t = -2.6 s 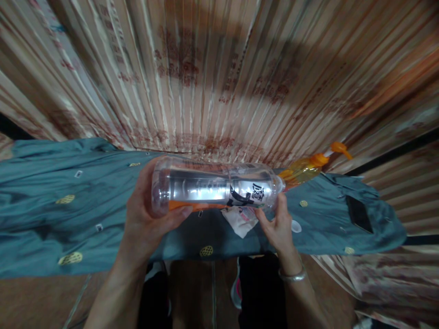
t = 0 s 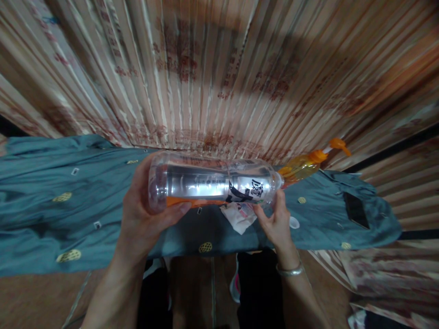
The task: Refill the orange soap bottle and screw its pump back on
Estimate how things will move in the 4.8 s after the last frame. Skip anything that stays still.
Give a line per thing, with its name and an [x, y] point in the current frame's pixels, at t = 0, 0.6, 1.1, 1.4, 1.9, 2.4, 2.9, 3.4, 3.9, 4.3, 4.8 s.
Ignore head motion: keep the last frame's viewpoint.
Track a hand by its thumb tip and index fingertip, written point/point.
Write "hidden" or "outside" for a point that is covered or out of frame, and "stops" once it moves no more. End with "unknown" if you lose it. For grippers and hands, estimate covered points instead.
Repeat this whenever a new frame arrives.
left hand: [193, 201]/[167, 154] [195, 203]/[165, 153] [191, 201]/[162, 155] [189, 198]/[161, 155] [187, 199]/[160, 157] [186, 200]/[159, 157] [187, 198]/[160, 157] [187, 198]/[159, 155] stops

